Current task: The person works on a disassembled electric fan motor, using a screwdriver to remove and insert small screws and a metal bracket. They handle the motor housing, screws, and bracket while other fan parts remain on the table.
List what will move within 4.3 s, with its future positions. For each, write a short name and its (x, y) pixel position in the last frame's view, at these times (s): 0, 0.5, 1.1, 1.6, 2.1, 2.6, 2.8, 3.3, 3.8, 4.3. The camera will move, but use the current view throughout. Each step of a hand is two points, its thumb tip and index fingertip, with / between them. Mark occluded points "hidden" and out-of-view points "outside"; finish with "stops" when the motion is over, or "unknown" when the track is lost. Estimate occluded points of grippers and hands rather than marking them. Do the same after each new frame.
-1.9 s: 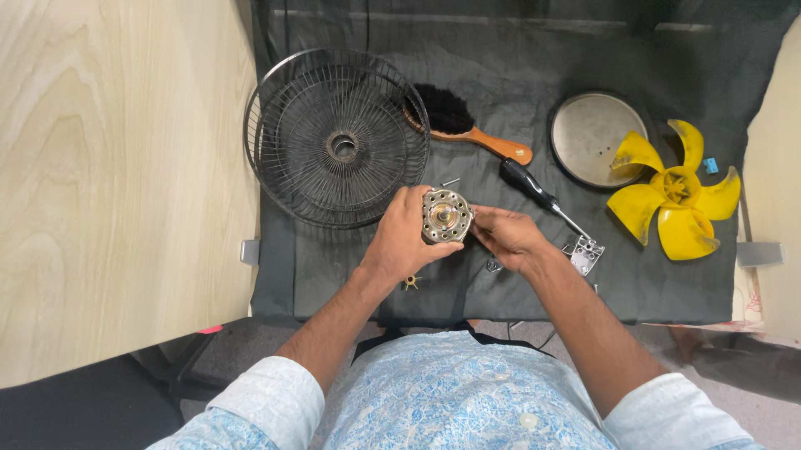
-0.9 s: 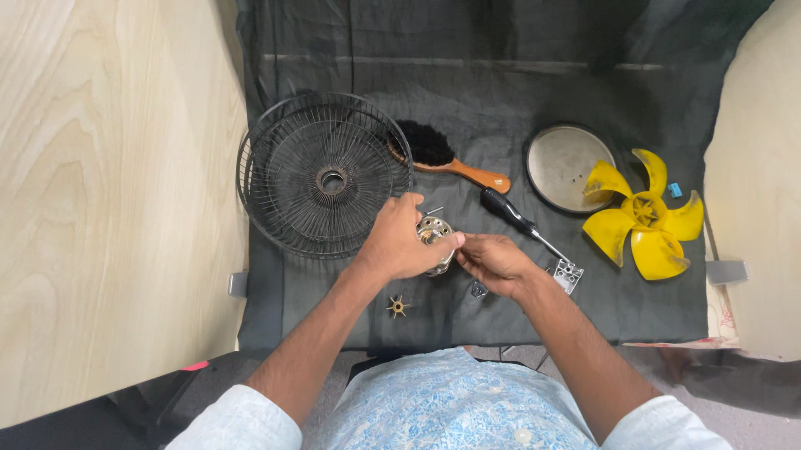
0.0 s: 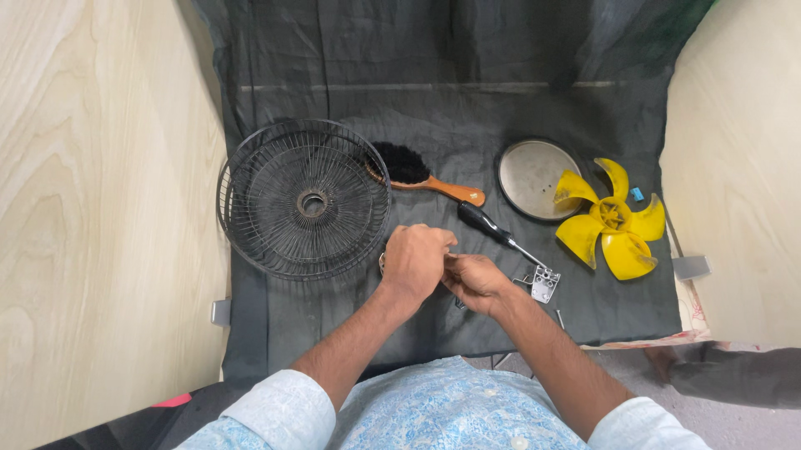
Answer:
round metal fan motor: (393, 261) (395, 258) (396, 254) (418, 264) (404, 258) (391, 253) (390, 253) (391, 252) (386, 253) hidden
left hand: (442, 245)/(450, 241) (444, 253)/(445, 257) (449, 252)/(456, 249) (437, 240)/(437, 234) (437, 261)/(434, 256) (437, 260)/(435, 257) (439, 252)/(434, 247) (439, 252)/(432, 246) (431, 249)/(426, 246) (428, 269)/(429, 233)

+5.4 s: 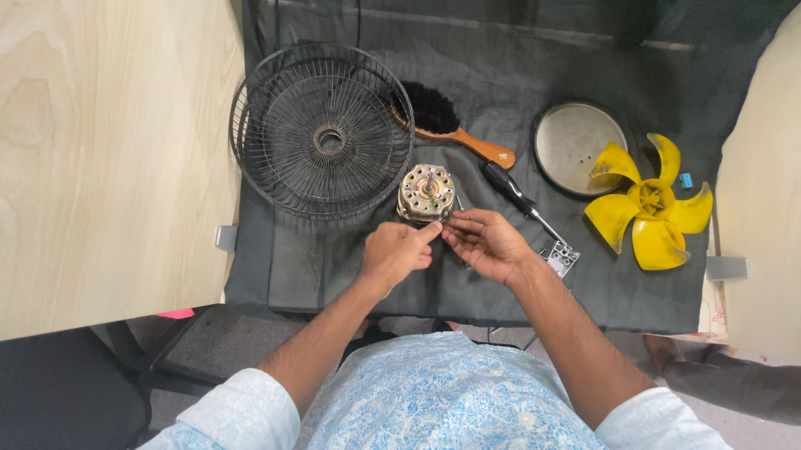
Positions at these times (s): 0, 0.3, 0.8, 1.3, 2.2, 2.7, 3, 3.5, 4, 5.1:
left hand: (437, 225)/(428, 244) (419, 202)/(448, 223) (424, 204)/(442, 218) (424, 203)/(442, 217) (427, 203)/(443, 220) (429, 200)/(443, 220) (429, 201)/(443, 220) (431, 200)/(444, 224) (431, 200)/(444, 224) (432, 200)/(448, 218)
right hand: (459, 213)/(448, 219) (461, 210)/(449, 219) (459, 208)/(447, 222) (458, 212)/(453, 215) (444, 222)/(448, 218) (441, 221)/(448, 216) (443, 219)/(448, 216) (439, 222)/(449, 212) (437, 226)/(451, 211) (454, 214)/(457, 206)

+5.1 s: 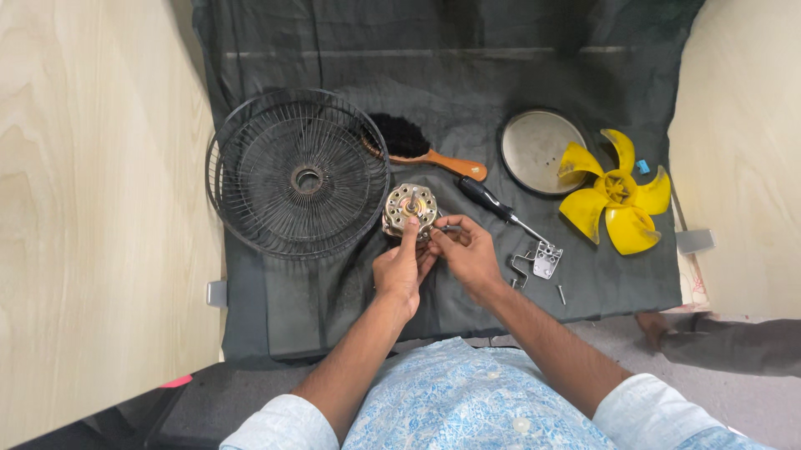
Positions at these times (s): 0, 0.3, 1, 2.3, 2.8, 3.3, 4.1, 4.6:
right hand: (434, 232)/(435, 224) (428, 251)/(435, 239) (433, 241)/(432, 235) stops

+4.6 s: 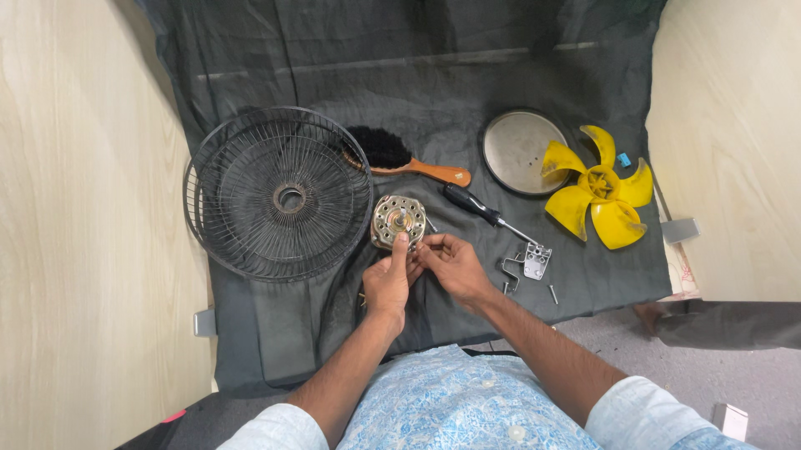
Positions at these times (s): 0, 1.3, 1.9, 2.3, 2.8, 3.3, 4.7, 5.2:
round metal fan motor: (398, 221) (390, 224) (402, 221) (393, 231) (402, 233) (381, 226) stops
long silver screw: (432, 225) (432, 225) (432, 225) (432, 225) (432, 225) (424, 224) (411, 216) (421, 218)
left hand: (400, 236)/(420, 251) (402, 233)/(420, 249) (403, 232)/(422, 247) (398, 229)/(412, 250) (370, 224)/(378, 240) (362, 230)/(366, 241) (415, 216)/(412, 207) (422, 222)/(423, 213)
right hand: (422, 247)/(419, 245) (422, 244)/(419, 241) (422, 247)/(421, 241) (457, 205)/(454, 187) (460, 217)/(448, 202) (429, 227)/(426, 219) (429, 210)/(422, 211) (436, 216)/(429, 219)

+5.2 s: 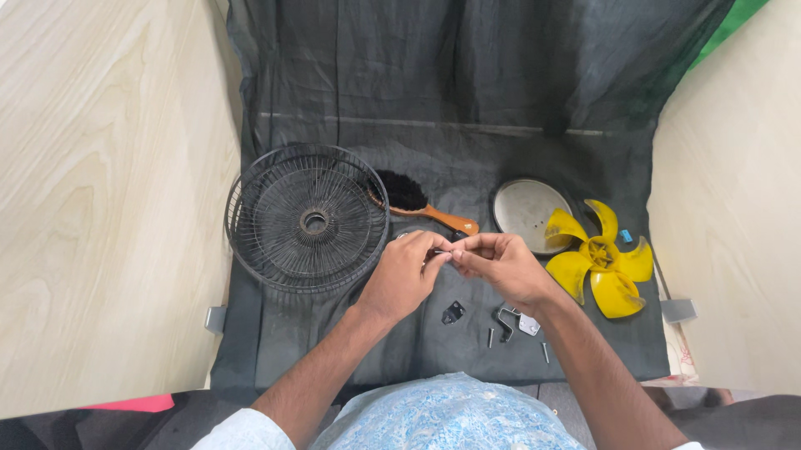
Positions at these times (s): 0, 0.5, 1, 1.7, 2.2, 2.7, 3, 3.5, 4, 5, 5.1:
left hand: (446, 256)/(448, 248) (441, 257)/(441, 250) (442, 257)/(435, 251) (434, 247)/(431, 263) (437, 253)/(433, 250) (439, 254)/(434, 251) (441, 255)/(436, 251) (440, 255)/(435, 250) stops
right hand: (457, 254)/(451, 256) (452, 255)/(446, 255) (450, 255)/(440, 256) (448, 259)/(439, 251) (449, 250)/(444, 252) (449, 253)/(444, 259) (450, 250)/(445, 256) (451, 244)/(442, 259) (454, 248)/(449, 247) (451, 242)/(444, 238) (451, 247)/(445, 235)

